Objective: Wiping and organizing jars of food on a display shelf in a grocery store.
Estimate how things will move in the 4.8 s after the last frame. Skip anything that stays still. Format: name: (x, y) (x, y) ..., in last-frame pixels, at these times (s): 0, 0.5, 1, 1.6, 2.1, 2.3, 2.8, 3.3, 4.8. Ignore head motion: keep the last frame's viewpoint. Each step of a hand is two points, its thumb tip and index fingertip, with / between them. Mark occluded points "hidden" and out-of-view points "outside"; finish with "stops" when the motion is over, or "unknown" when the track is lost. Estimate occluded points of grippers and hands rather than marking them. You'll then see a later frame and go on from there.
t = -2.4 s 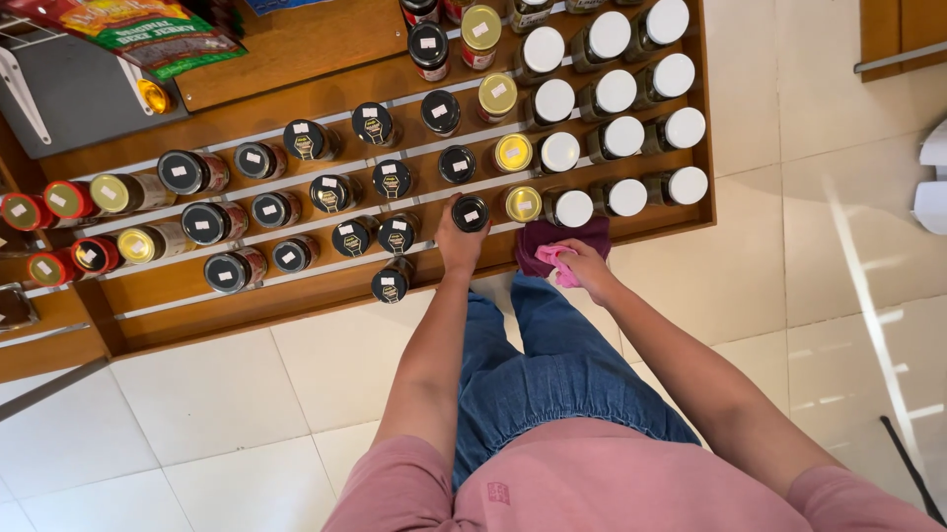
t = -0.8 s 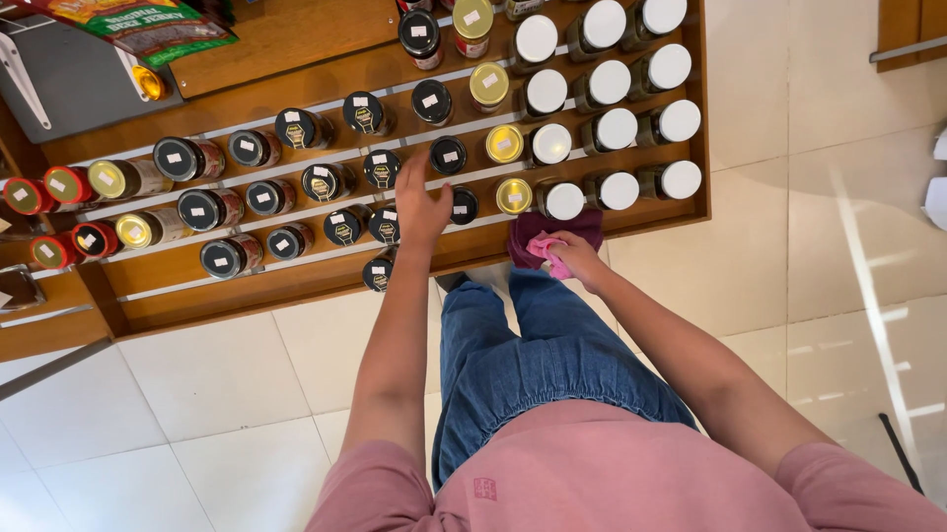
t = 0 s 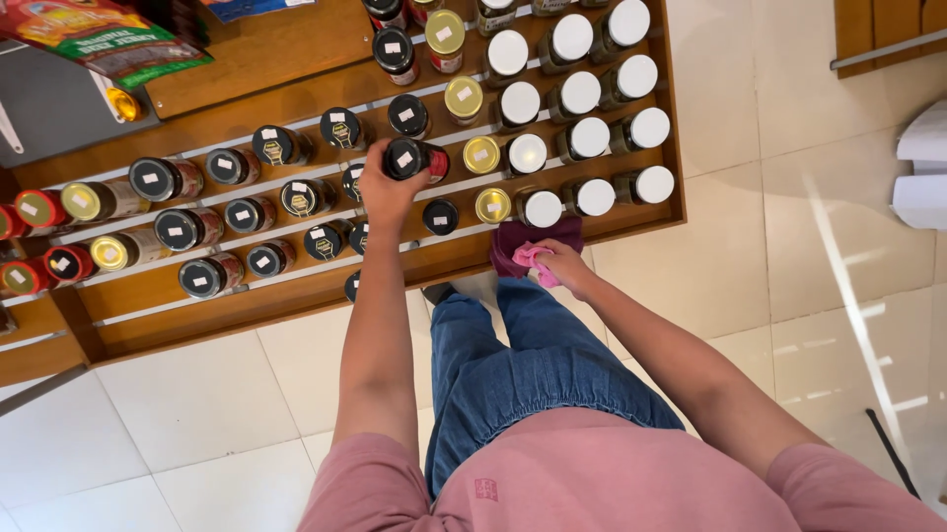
pink cloth: (536, 263) (536, 233) (485, 267) (332, 318) (415, 346) (426, 374) (442, 260) (566, 221) (389, 150)
black-lidded jar with red label: (414, 160) (404, 207) (420, 231) (383, 259) (461, 360) (499, 325) (403, 291) (377, 398) (405, 173)
left hand: (425, 170)/(396, 143) (395, 188)/(371, 160) (420, 242)/(404, 169) (334, 260)/(392, 183) (435, 392)/(494, 300) (484, 342)/(514, 298) (402, 326)/(404, 213) (330, 439)/(462, 270) (402, 198)/(412, 187)
right hand: (536, 257)/(529, 251) (539, 235)/(526, 223) (465, 272)/(442, 187) (371, 387)/(325, 329) (440, 296)/(383, 313) (409, 334)/(406, 369) (467, 295)/(445, 220) (604, 221)/(595, 166) (423, 195)/(382, 154)

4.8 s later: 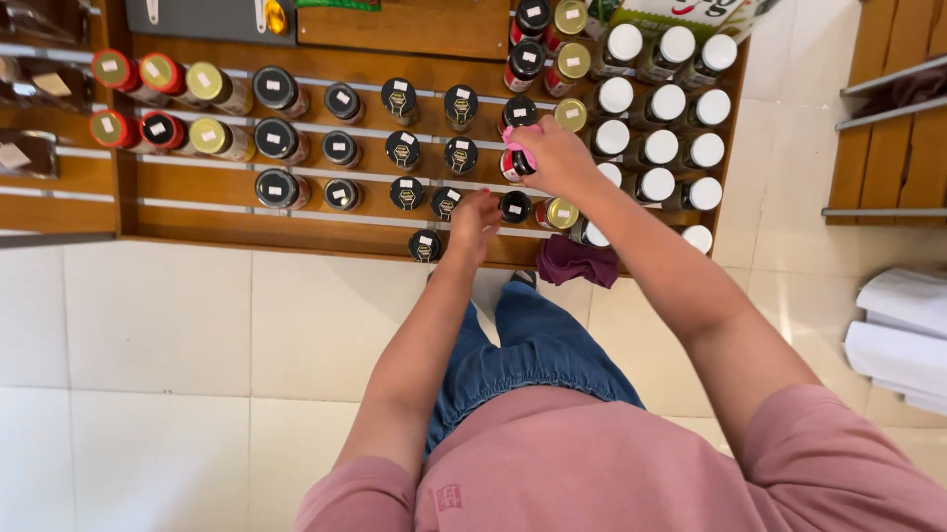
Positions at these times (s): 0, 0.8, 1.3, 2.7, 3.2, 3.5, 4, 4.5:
pink cloth: (512, 140) (502, 141) (495, 142) (527, 105) (509, 113) (513, 114) (514, 110) (553, 103)
black-lidded jar with red label: (519, 114) (519, 114) (519, 114) (519, 114) (510, 124) (513, 125) (515, 126) (542, 122)
left hand: (480, 193)/(485, 188) (471, 247)/(478, 243) (472, 246)/(480, 242) (466, 249)/(474, 246) (519, 183)/(509, 161) (519, 174)/(518, 155) (515, 172)/(522, 154) (535, 154)/(507, 101)
right hand: (521, 186)/(506, 141) (518, 168)/(491, 140) (512, 167)/(488, 142) (526, 124)/(525, 95) (515, 139)/(499, 102) (518, 141)/(504, 106) (522, 142)/(504, 109) (552, 135)/(544, 85)

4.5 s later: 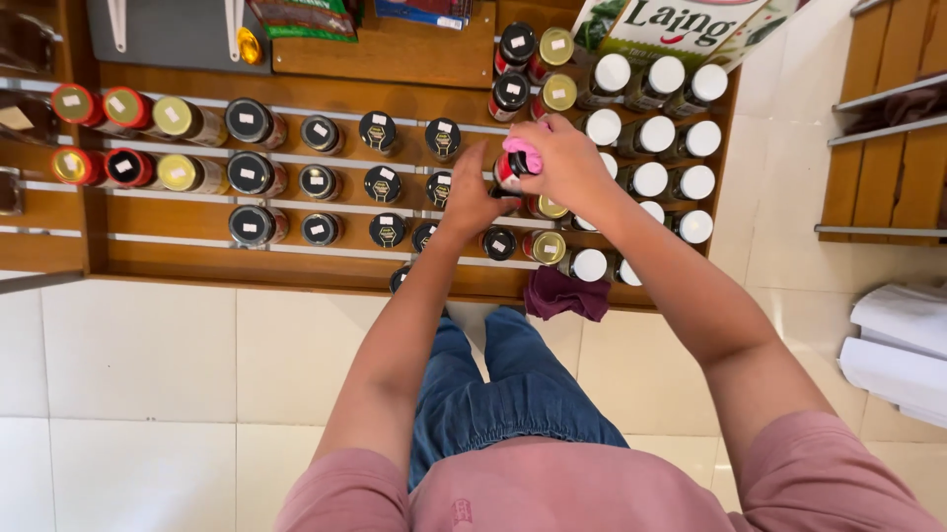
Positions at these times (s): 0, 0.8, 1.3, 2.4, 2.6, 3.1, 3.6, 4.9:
pink cloth: (522, 152) (550, 237) (581, 199) (572, 273) (580, 286) (582, 178) (548, 177) (482, 129)
black-lidded jar with red label: (513, 168) (566, 207) (601, 319) (566, 237) (556, 212) (554, 221) (531, 224) (474, 146)
left hand: (509, 194)/(478, 143) (515, 206)/(563, 199) (558, 297)/(602, 267) (586, 240)/(563, 196) (554, 207)/(550, 180) (497, 176)/(553, 178) (486, 185)/(507, 204) (449, 262)/(460, 254)
right hand: (523, 184)/(513, 134) (546, 280)/(546, 236) (652, 185)/(567, 185) (595, 244)/(572, 228) (608, 259)/(576, 237) (660, 206)/(638, 157) (532, 220)/(506, 188) (480, 161)/(482, 111)

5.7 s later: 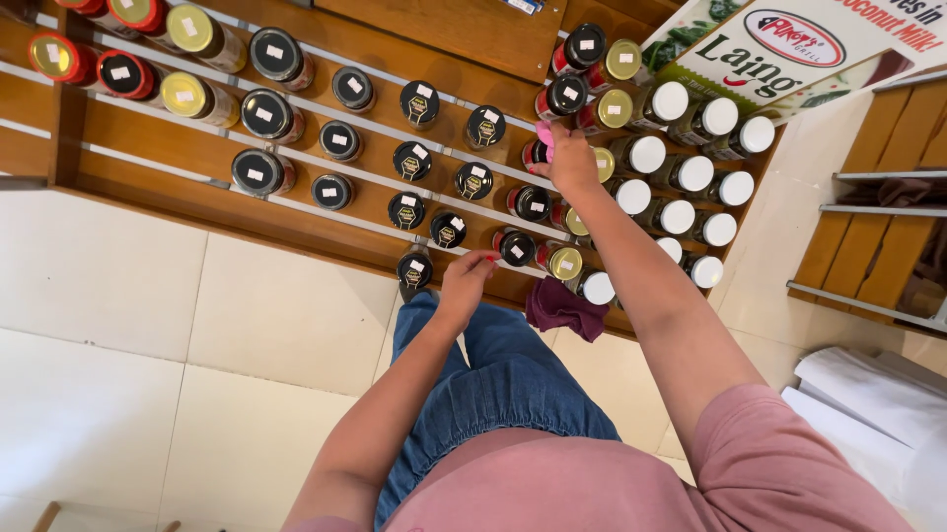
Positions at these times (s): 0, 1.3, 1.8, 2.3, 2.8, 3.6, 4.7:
pink cloth: (545, 139) (606, 141) (694, 198) (672, 185) (679, 273) (658, 278) (697, 157)
black-lidded jar with red label: (562, 98) (568, 160) (589, 210) (579, 228) (595, 230) (692, 231) (605, 211)
left hand: (489, 261)/(500, 256) (570, 229)/(551, 156) (614, 285)/(621, 224) (608, 293)/(618, 239) (617, 241)/(637, 232) (777, 317)/(757, 252) (607, 189)/(637, 184)
right hand: (535, 172)/(549, 124) (607, 174)/(603, 109) (701, 192)/(677, 161) (682, 192)/(644, 176) (650, 310)/(697, 257) (697, 230)/(686, 246) (765, 154)/(706, 126)

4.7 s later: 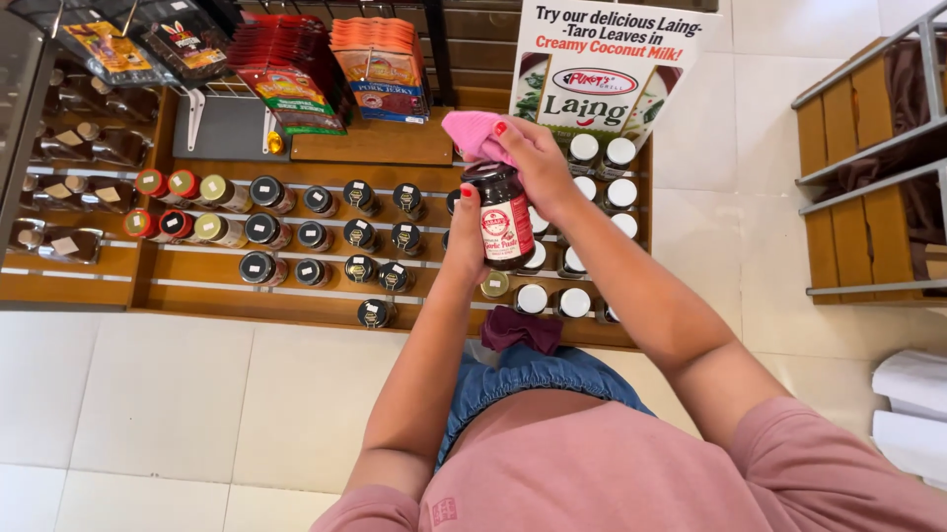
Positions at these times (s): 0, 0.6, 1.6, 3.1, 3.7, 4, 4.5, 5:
pink cloth: (478, 136) (478, 185) (478, 141) (473, 158) (480, 127) (483, 113) (482, 115) (495, 176)
black-lidded jar with red label: (500, 216) (480, 227) (474, 157) (473, 166) (486, 151) stops
black-lidded jar with red label: (488, 133) (488, 133) (488, 133) (488, 133) (484, 135) (483, 123) (478, 148) (515, 215)
left hand: (465, 185)/(500, 184) (451, 198)/(479, 197) (454, 243)/(466, 242) (445, 258)/(457, 258) (443, 256)/(456, 258) (446, 254)/(458, 257) (502, 187)/(475, 129) (529, 231)/(534, 196)
right hand: (506, 119)/(479, 119) (476, 223)/(457, 191) (485, 168)/(477, 131) (476, 174)/(479, 150) (495, 148)/(482, 119) (494, 135)/(483, 105) (499, 148)/(473, 120) (515, 178)/(512, 163)

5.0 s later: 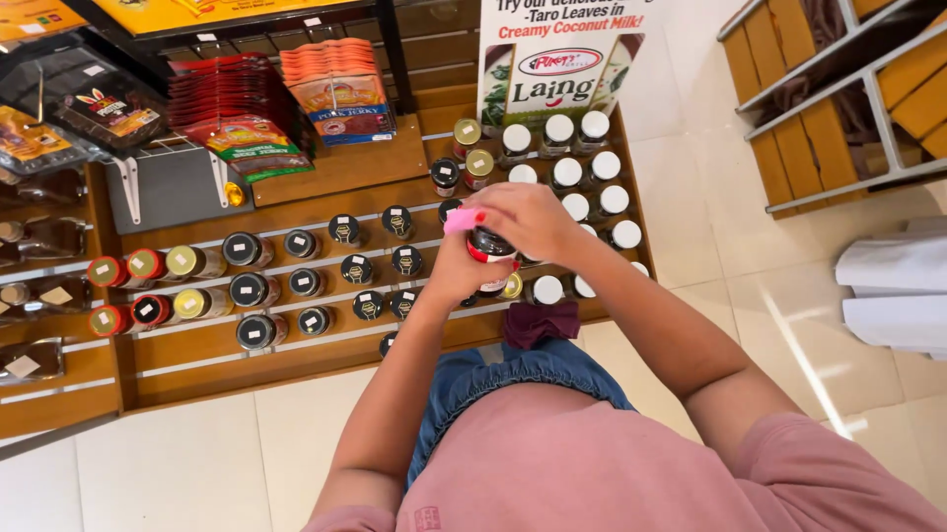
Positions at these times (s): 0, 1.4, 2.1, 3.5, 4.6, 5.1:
pink cloth: (462, 220) (539, 169) (570, 190) (477, 179) (440, 93) (431, 132)
black-lidded jar with red label: (491, 254) (500, 188) (492, 205) (504, 247) (438, 109) (431, 137)
left hand: (509, 265)/(505, 228) (495, 176)/(493, 160) (494, 192)/(494, 177) (478, 234)/(514, 209) (410, 256)/(426, 251) (403, 277)/(417, 268)
right hand: (483, 218)/(475, 202) (564, 170)/(530, 150) (583, 175)/(559, 165) (495, 202)/(487, 168) (452, 120)/(437, 83) (444, 150)/(426, 123)

